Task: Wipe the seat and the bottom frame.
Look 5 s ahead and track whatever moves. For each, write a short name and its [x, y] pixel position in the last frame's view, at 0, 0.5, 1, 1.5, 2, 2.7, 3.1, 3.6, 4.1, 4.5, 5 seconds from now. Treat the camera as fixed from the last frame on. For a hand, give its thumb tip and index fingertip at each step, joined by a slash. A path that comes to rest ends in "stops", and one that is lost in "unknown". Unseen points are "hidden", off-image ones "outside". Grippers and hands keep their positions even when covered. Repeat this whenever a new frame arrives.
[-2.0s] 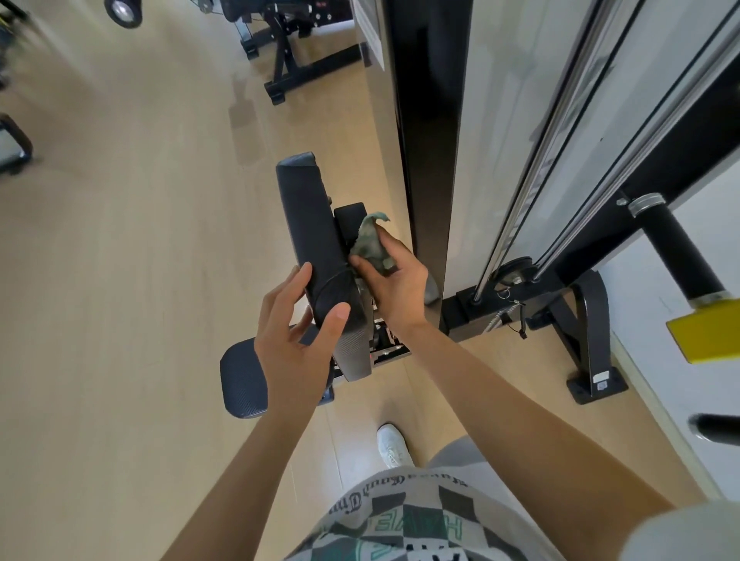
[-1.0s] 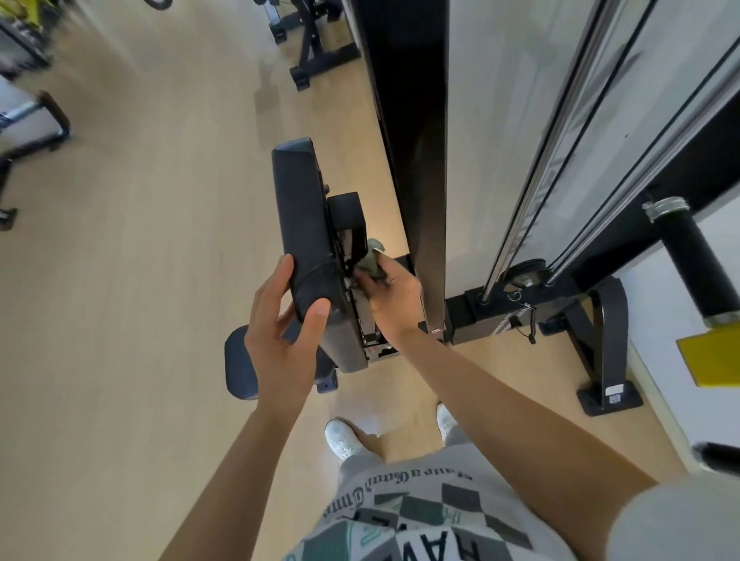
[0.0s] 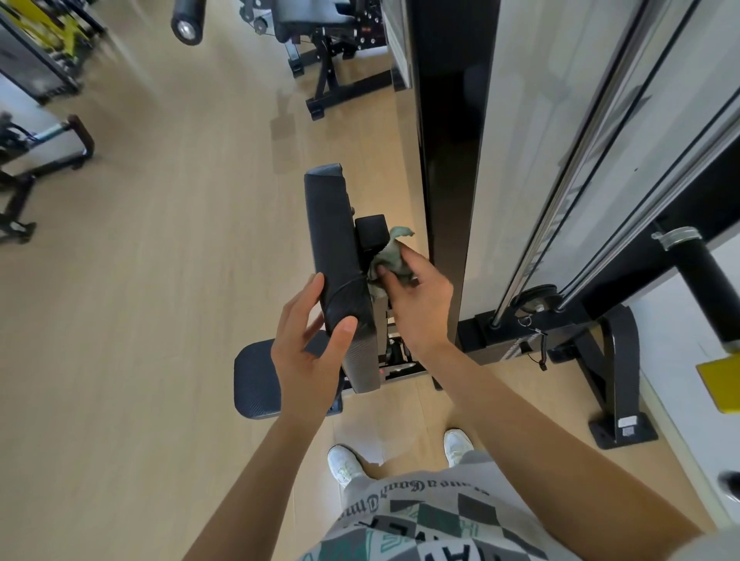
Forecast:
small green cleaning cloth: [390, 256] [402, 320] [410, 295] [413, 345] [396, 325] [386, 325] [446, 329] [473, 305] [450, 277] [445, 282] [447, 307]
left hand: [345, 317]/[317, 278] [343, 318]/[314, 280] [340, 317]/[313, 280] [341, 319]/[312, 280] [340, 317]/[311, 281] [340, 318]/[312, 281] [361, 335]/[345, 319] [456, 330]/[455, 326] [427, 283]/[412, 278] [444, 282]/[425, 274] [448, 306]/[428, 302]
right hand: [387, 269]/[389, 250] [403, 332]/[404, 321] [384, 327]/[393, 284] [419, 343]/[418, 337] [414, 321]/[400, 315] [397, 321]/[383, 318] [460, 332]/[452, 317] [491, 297]/[482, 287] [472, 273]/[489, 247] [458, 286]/[461, 267] [458, 307]/[460, 291]

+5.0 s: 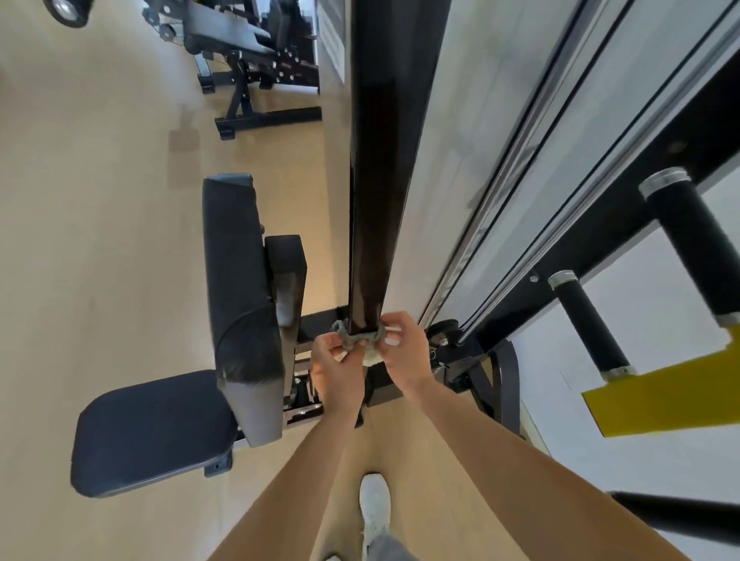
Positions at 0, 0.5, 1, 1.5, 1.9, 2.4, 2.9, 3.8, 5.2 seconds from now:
small green cleaning cloth: [363, 341] [357, 367] [354, 392] [353, 407] [352, 408] [349, 410] [322, 404] [285, 408] [272, 422]
left hand: [363, 340]/[343, 336] [359, 370]/[347, 367] [350, 394]/[345, 390] [349, 407]/[345, 404] [352, 408]/[345, 406] [346, 409]/[347, 407] [318, 410]/[317, 409] [277, 416]/[278, 413] [270, 429]/[269, 425]
right hand: [373, 340]/[377, 324] [363, 373]/[368, 361] [359, 399]/[364, 384] [357, 408]/[359, 400] [353, 412]/[354, 404] [352, 413]/[354, 410] [329, 411]/[328, 400] [293, 415]/[288, 408] [279, 427]/[276, 420]

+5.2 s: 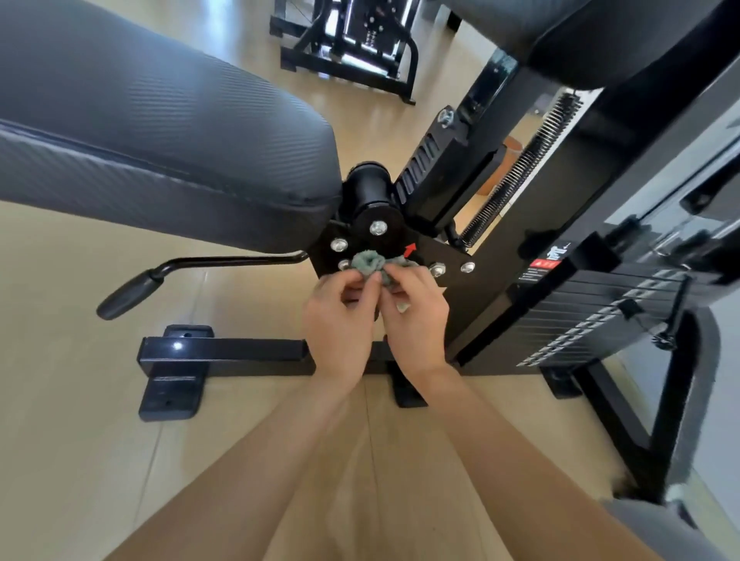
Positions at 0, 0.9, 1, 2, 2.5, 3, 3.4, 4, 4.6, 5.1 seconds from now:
small green cleaning cloth: [376, 265] [356, 319] [351, 324] [349, 364] [386, 347] [373, 345] [378, 347] [397, 347] [338, 364] [282, 348]
left hand: [373, 274]/[367, 271] [335, 315]/[332, 319] [334, 316]/[325, 314] [338, 378]/[343, 370] [323, 339]/[316, 332] [325, 338]/[314, 332] [327, 338]/[317, 334] [328, 339]/[315, 330] [342, 362]/[339, 360] [286, 358]/[281, 344]
right hand: [382, 286]/[383, 267] [370, 316]/[376, 309] [363, 319]/[371, 317] [348, 368]/[346, 357] [379, 385]/[372, 347] [371, 378]/[365, 340] [373, 368]/[366, 345] [402, 364]/[397, 360] [334, 375]/[342, 353] [339, 316]/[358, 296]

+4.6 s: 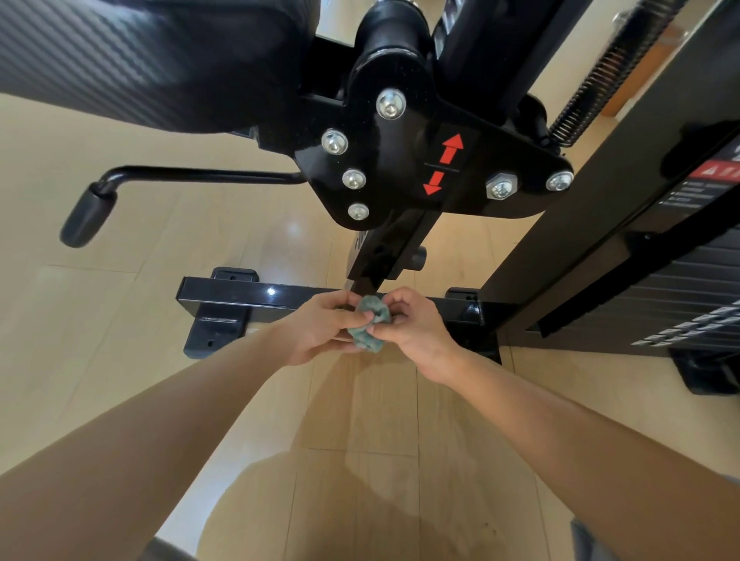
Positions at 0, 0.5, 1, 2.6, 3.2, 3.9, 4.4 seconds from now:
small green cleaning cloth: [370, 320] [316, 296] [223, 292] [221, 313] [237, 321] [371, 328] [381, 333]
left hand: [373, 319]/[372, 316] [319, 309]/[316, 292] [227, 307]/[225, 305] [208, 299]/[229, 307] [186, 309]/[239, 313] [327, 315]/[371, 325] [346, 319]/[383, 332]
right hand: [365, 332]/[377, 307] [367, 259]/[395, 235] [367, 259]/[403, 235] [378, 273]/[401, 242] [384, 283]/[405, 236] [415, 276]/[412, 231] [426, 259]/[422, 223]

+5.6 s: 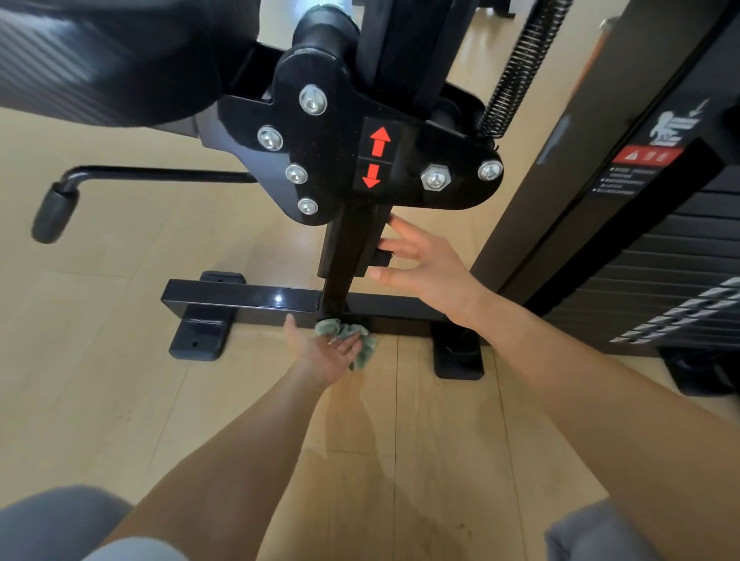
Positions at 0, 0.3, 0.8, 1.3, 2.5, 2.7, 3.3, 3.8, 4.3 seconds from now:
small green cleaning cloth: [348, 338] [390, 313] [470, 246] [469, 270] [539, 254] [495, 256] [415, 82] [366, 116] [472, 152]
left hand: [298, 310]/[345, 326] [353, 299]/[385, 313] [477, 255]/[484, 253] [476, 276]/[484, 282] [524, 263]/[549, 265] [477, 234]/[506, 246] [380, 65]/[375, 37] [328, 114]/[325, 98] [439, 152]/[439, 143]
right hand: [371, 272]/[383, 209] [378, 291]/[384, 227] [524, 254]/[562, 219] [537, 295]/[586, 217] [537, 268]/[557, 231] [519, 237]/[527, 192] [441, 82]/[452, 52] [391, 121]/[385, 101] [496, 159]/[505, 150]

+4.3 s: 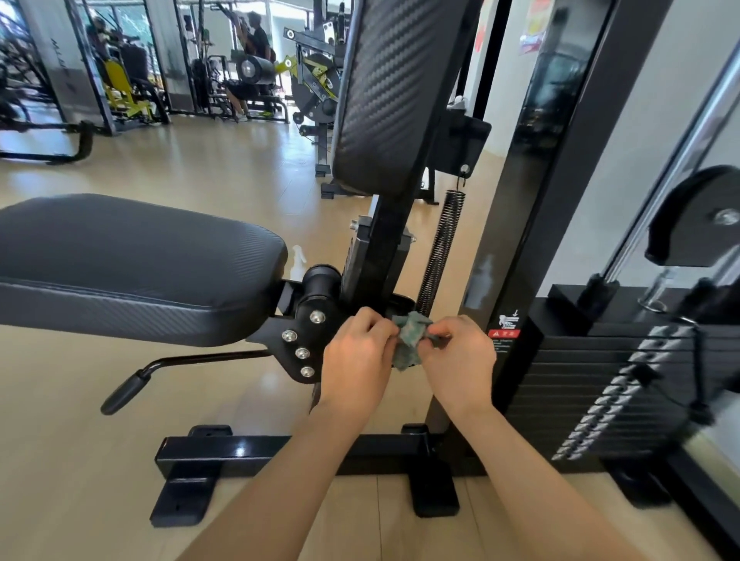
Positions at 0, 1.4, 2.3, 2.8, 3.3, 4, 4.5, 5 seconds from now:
small green cleaning cloth: [408, 337] [414, 197] [415, 265] [426, 218] [403, 347] [506, 349] [499, 329] [503, 319]
left hand: [390, 337]/[389, 333] [377, 317]/[369, 280] [355, 358]/[361, 309] [348, 371]/[357, 319] [350, 382]/[355, 331] [509, 344]/[491, 320] [466, 301]/[470, 302] [477, 290]/[476, 290]
right hand: [423, 340]/[426, 335] [428, 201]/[432, 176] [436, 284]/[428, 276] [466, 198]/[466, 188] [411, 344]/[411, 328] [520, 345]/[534, 319] [528, 327]/[534, 311] [534, 313]/[534, 299]

